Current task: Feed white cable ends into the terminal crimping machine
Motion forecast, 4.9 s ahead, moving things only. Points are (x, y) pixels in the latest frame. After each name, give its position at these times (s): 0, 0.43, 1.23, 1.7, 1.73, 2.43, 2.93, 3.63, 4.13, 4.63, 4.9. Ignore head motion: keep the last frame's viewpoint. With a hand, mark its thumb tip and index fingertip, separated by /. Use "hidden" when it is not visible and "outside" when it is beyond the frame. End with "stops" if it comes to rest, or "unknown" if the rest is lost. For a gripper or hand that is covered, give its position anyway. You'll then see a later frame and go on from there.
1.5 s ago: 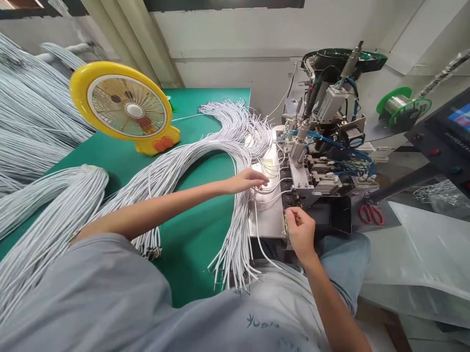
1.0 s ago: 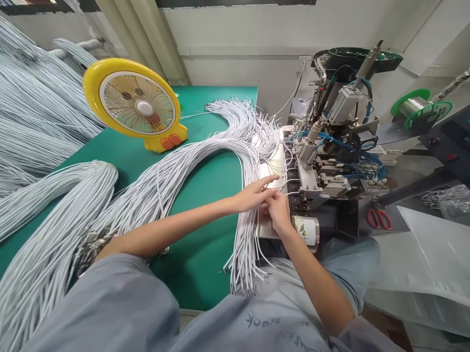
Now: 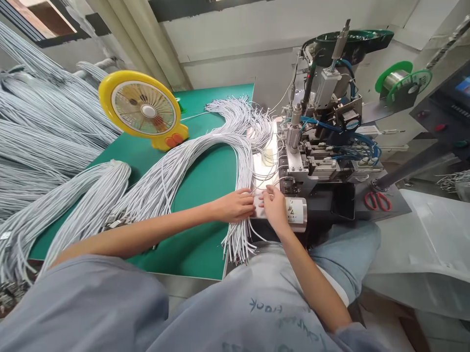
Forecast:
white cable: (259, 196) (256, 186) (309, 204) (298, 187) (298, 187) (298, 186) (297, 183) (295, 183) (296, 185) (291, 184) (285, 175)
left hand: (253, 211)/(253, 211) (243, 217)/(241, 220) (305, 206)/(315, 203) (297, 191)/(298, 197) (297, 191)/(298, 197) (297, 189)/(299, 196) (288, 183)/(293, 189) (286, 187)/(287, 190) (285, 189)/(294, 189) (278, 189)/(276, 193) (275, 181)/(276, 185)
right hand: (265, 188)/(263, 183) (252, 184)/(257, 181) (309, 204)/(309, 204) (304, 188)/(300, 189) (304, 188)/(300, 189) (302, 187)/(299, 190) (301, 186)/(299, 194) (301, 183)/(300, 187) (300, 183)/(300, 188) (299, 181)/(302, 190) (306, 193)/(302, 199)

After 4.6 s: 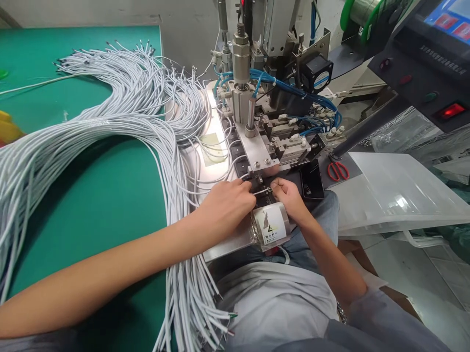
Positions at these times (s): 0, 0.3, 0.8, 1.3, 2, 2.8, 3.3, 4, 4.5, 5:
white cable: (261, 192) (249, 181) (245, 181) (227, 198) (227, 198) hidden hidden hidden hidden hidden
white cable: hidden hidden (200, 229) (218, 224) (290, 218) (282, 211) (278, 204) (268, 190) stops
left hand: (244, 203)/(242, 210) (236, 192)/(239, 197) (241, 184)/(238, 188) (301, 257)/(295, 246) (280, 224)/(288, 234) (274, 212)/(281, 221) (268, 206)/(272, 211) (255, 195)/(260, 196) (253, 200)/(262, 195) (249, 203)/(254, 202)
right hand: (269, 183)/(275, 193) (287, 204)/(282, 213) (195, 234)/(195, 239) unknown

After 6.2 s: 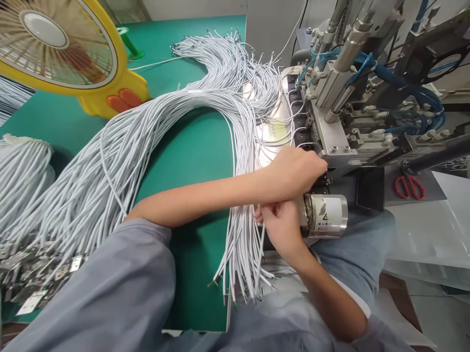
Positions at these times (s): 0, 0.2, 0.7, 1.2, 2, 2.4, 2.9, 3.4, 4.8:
white cable: (275, 145) (287, 175) (287, 175) hidden hidden hidden hidden hidden hidden
white cable: (262, 235) (278, 192) (368, 210) (357, 203) (349, 193) (350, 197) (329, 176) (328, 177) (309, 160)
left hand: (313, 174)/(307, 181) (372, 239)/(346, 232) (365, 216)/(355, 226) (350, 205)/(345, 219) (337, 192)/(330, 196) (346, 202)/(335, 212) (312, 178)/(313, 183) (308, 179)/(321, 179) (290, 165)/(293, 169)
right hand: (261, 204)/(262, 218) (291, 234)/(295, 260) (394, 217)/(374, 210) (366, 202)/(360, 201) (357, 198)/(348, 206) (362, 194)/(349, 204) (336, 174)/(332, 180) (332, 175)/(329, 180) (281, 238)/(281, 244)

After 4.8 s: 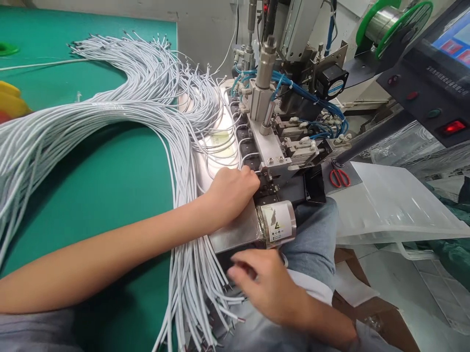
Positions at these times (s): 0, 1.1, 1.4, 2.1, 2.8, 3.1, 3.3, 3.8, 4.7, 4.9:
white cable: hidden (285, 187) (285, 185) (280, 182) (279, 183) (279, 186) (278, 189) (277, 186) (276, 187) (269, 189)
left hand: (239, 182)/(244, 184) (280, 187)/(280, 197) (280, 186)/(283, 193) (276, 184)/(275, 192) (277, 188)/(277, 195) (273, 190)/(274, 196) (274, 193)/(270, 198) (258, 193)/(269, 190) (263, 194)/(269, 192) (252, 197)/(253, 201)
right hand: (238, 267)/(239, 274) (294, 187)/(286, 185) (286, 185)/(283, 186) (284, 179)/(277, 186) (284, 179)/(277, 187) (283, 184)/(284, 199) (284, 186)/(281, 196) (280, 186)/(280, 191) (276, 181)/(281, 191) (276, 180)/(282, 192)

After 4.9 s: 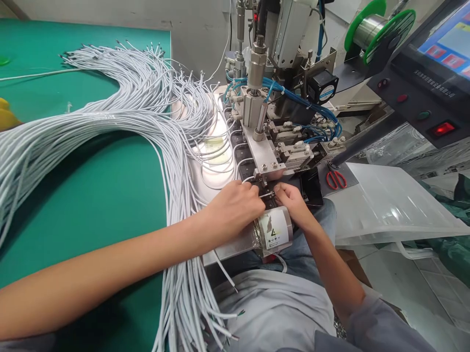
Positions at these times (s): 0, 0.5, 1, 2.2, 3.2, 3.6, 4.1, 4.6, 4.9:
white cable: (265, 196) (252, 178) hidden hidden hidden hidden hidden hidden hidden
white cable: (223, 269) (223, 267) (284, 205) (274, 194) (275, 194) (271, 190) (277, 189) (273, 187) (272, 188)
left hand: (248, 204)/(248, 209) (240, 191)/(242, 195) (279, 207)/(278, 212) (267, 194)/(261, 201) (272, 198)/(270, 206) (265, 190)/(262, 197) (272, 190)/(275, 197) (266, 189)/(263, 200) (264, 190)/(260, 204)
right hand: (272, 186)/(278, 197) (225, 284)/(222, 273) (288, 204)/(286, 203) (278, 194)/(279, 208) (280, 189)/(273, 194) (277, 190)/(276, 205) (283, 187)/(274, 191) (279, 192)/(272, 196) (278, 192)/(274, 204)

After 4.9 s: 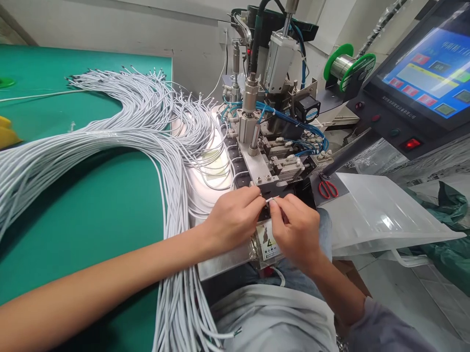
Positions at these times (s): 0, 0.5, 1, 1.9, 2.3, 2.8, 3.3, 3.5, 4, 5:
white cable: (268, 200) (273, 203) (268, 204) (269, 205) (269, 204) (270, 204) (269, 204) (270, 204) (263, 207) (254, 194)
left hand: (261, 202)/(257, 215) (269, 205)/(270, 210) (260, 208)/(256, 214) (258, 212)/(261, 211) (258, 211)/(261, 210) (259, 211)/(262, 209) (258, 211)/(263, 208) (259, 211)/(263, 208) (246, 216)/(248, 222) (244, 202)/(247, 209)
right hand: (273, 204)/(270, 216) (277, 198)/(278, 213) (273, 203)/(272, 208) (271, 202)/(273, 206) (270, 201)/(272, 208) (270, 205)/(272, 207) (270, 202)/(272, 209) (270, 201)/(273, 208) (269, 199)/(276, 210) (204, 315)/(205, 327)

